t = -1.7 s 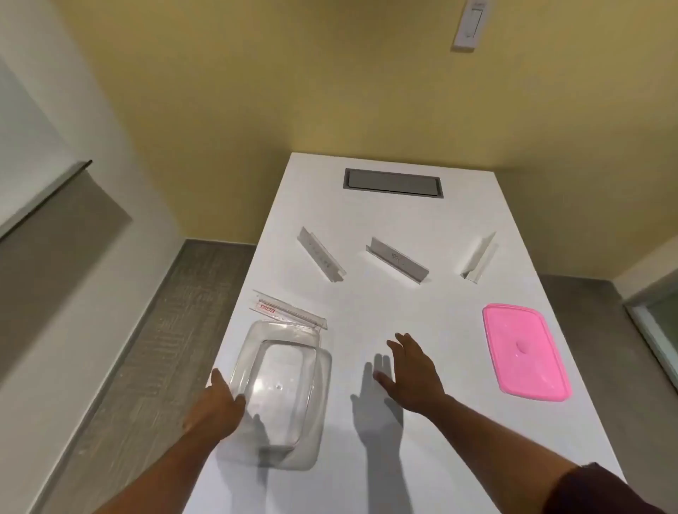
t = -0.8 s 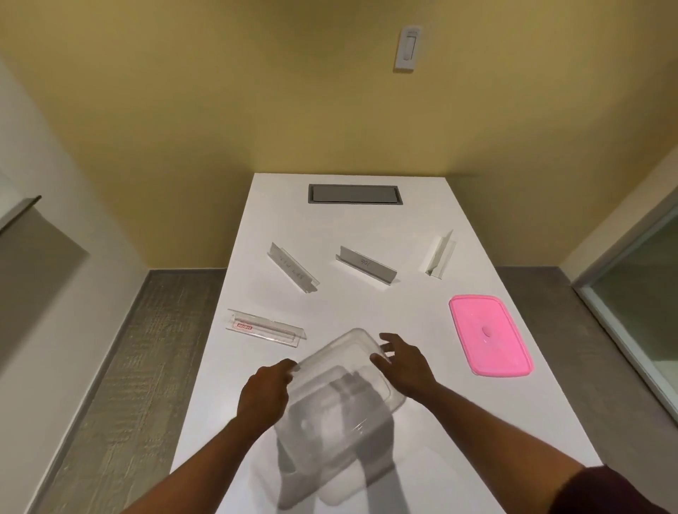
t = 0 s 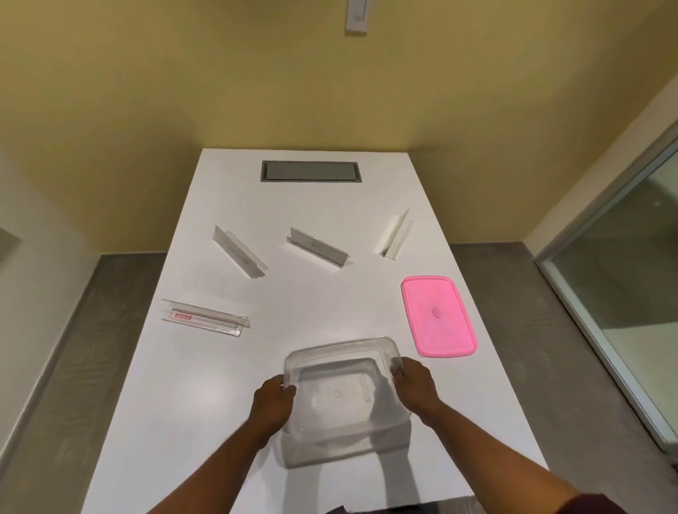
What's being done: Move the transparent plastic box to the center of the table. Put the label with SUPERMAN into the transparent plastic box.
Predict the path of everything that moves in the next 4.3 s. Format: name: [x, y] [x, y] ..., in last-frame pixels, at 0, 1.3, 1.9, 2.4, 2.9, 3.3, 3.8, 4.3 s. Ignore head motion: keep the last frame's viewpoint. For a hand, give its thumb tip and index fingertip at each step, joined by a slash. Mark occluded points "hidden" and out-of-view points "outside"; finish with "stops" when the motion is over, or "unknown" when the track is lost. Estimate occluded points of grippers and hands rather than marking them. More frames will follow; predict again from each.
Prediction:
SUPERMAN label in clear holder: [206, 317] [206, 317] [206, 317] [208, 315] [211, 308] [236, 299] [282, 301] [306, 290]
left hand: [289, 389]/[296, 392] [295, 362]/[284, 366] [195, 313]/[190, 314] [169, 295]/[162, 297] [171, 308]/[173, 303] [194, 309]/[194, 294] [250, 297]/[243, 281] [331, 284]/[319, 300]
right hand: [398, 367]/[397, 380] [390, 349]/[403, 343] [301, 295]/[306, 302] [243, 300]/[247, 310] [241, 306]/[240, 305] [270, 299]/[283, 286] [315, 315]/[324, 305] [341, 324]/[351, 308]

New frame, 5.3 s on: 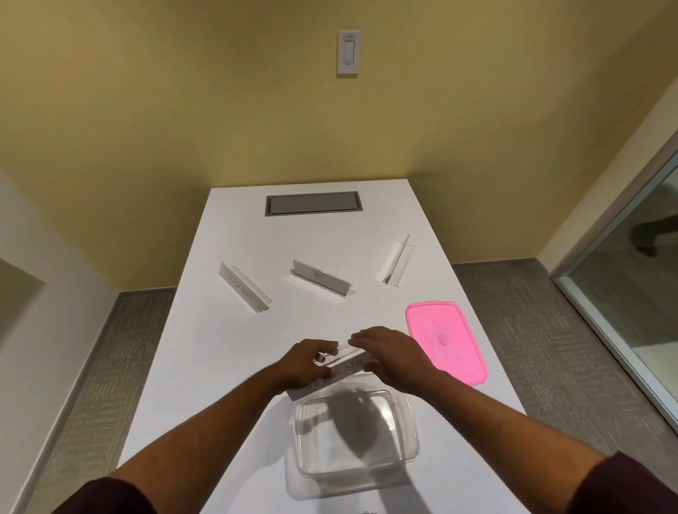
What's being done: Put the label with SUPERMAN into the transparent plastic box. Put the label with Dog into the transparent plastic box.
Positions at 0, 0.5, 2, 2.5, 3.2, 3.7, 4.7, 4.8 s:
SUPERMAN label in clear holder: [334, 369] [344, 390] [351, 411] stops
left hand: [331, 373]/[335, 349] [324, 397]/[325, 377] [320, 408]/[325, 401] [325, 384]/[331, 383] [282, 341]/[280, 328] [292, 356]/[282, 331] [291, 347]/[281, 327] [291, 347]/[282, 328]
right hand: [367, 367]/[353, 339] [376, 392]/[368, 367] [383, 406]/[374, 399] [362, 388]/[356, 384] [351, 300]/[351, 298] [337, 286]/[347, 276] [342, 290]/[340, 289] [342, 288]/[339, 289]

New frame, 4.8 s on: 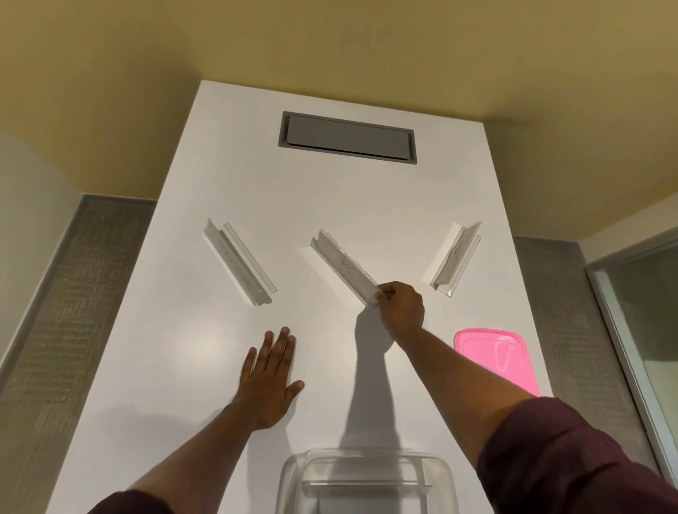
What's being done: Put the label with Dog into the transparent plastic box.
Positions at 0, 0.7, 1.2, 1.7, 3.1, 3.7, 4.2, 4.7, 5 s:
Dog label in clear holder: [346, 269] [365, 319] [357, 378] [379, 425] outside outside stops
left hand: [300, 378]/[288, 338] [301, 381]/[283, 330] [379, 411]/[356, 390] [371, 490]/[359, 425] outside/[353, 506] outside outside outside [305, 438]/[309, 443]
right hand: [380, 297]/[375, 295] [410, 361]/[407, 360] [399, 462]/[391, 450] [423, 482]/[438, 450] outside/[394, 498] outside outside outside [405, 466]/[406, 473]

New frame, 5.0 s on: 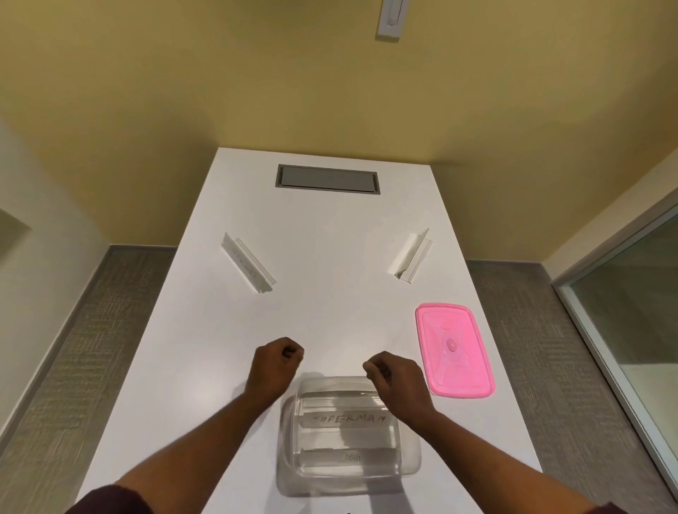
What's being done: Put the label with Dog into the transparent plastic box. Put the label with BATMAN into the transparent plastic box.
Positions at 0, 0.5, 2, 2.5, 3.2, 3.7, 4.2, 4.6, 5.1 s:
BATMAN label in clear holder: [248, 263] [248, 263] [263, 266] [310, 282] [353, 379] [351, 415] stops
left hand: [298, 357]/[301, 359] [237, 344]/[227, 322] [226, 351]/[214, 333] [314, 304]/[306, 297] [337, 391]/[342, 358] [325, 421]/[339, 395] [319, 413]/[332, 403] [314, 413]/[326, 401] [341, 332]/[342, 335]
right hand: [367, 363]/[369, 372] [294, 304]/[297, 312] [281, 300]/[275, 299] [319, 329]/[318, 332] [378, 385]/[368, 347] [381, 422]/[368, 401] [382, 415]/[362, 398] [374, 417]/[361, 398] [381, 334]/[385, 351]

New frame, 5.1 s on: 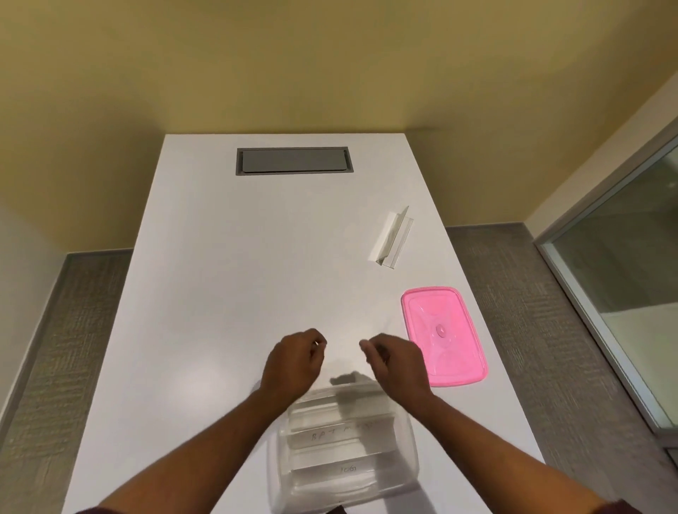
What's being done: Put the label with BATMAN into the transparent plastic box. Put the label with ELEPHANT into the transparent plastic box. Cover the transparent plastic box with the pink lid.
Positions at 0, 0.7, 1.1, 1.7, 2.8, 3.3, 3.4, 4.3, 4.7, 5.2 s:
ELEPHANT label in clear holder: [393, 237] [393, 237] [395, 234] [352, 291] [352, 416] [345, 449] [345, 453] [346, 461] stops
left hand: [321, 344]/[323, 345] [283, 340]/[268, 316] [284, 337]/[269, 312] [333, 315]/[328, 311] [330, 430]/[334, 396] [326, 469]/[331, 436] [327, 472]/[330, 439] [312, 467]/[320, 455] [341, 436]/[342, 436] [410, 369]/[416, 369]
right hand: [364, 340]/[371, 357] [384, 252]/[390, 254] [387, 256]/[384, 255] [349, 333]/[347, 329] [372, 423]/[370, 398] [377, 447]/[363, 427] [377, 450]/[363, 429] [383, 453]/[371, 445] [373, 442]/[373, 433] [451, 371]/[449, 362]

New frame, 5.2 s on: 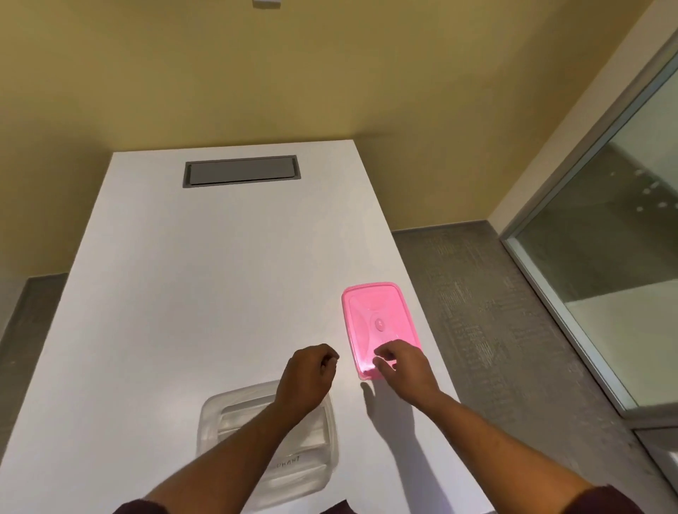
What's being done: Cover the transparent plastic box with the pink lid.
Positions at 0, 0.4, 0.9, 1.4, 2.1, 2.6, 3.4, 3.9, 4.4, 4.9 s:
pink plastic lid: [380, 327] [382, 328] [387, 330] [358, 310] [275, 342] [277, 386] [278, 413] [273, 426] stops
left hand: [331, 360]/[338, 360] [371, 356]/[347, 345] [364, 355]/[354, 345] [337, 306]/[341, 317] [263, 350]/[258, 342] [237, 361]/[249, 345] [201, 431]/[200, 418] [192, 443]/[194, 427] [189, 451]/[194, 437] [197, 447]/[200, 433]
right hand: [375, 360]/[376, 353] [415, 353]/[425, 354] [420, 349]/[424, 350] [403, 325]/[401, 319] [282, 390]/[280, 366] [309, 345]/[318, 318] [336, 401]/[336, 394] [331, 417]/[332, 411] [331, 422]/[334, 414] [331, 421]/[336, 405]

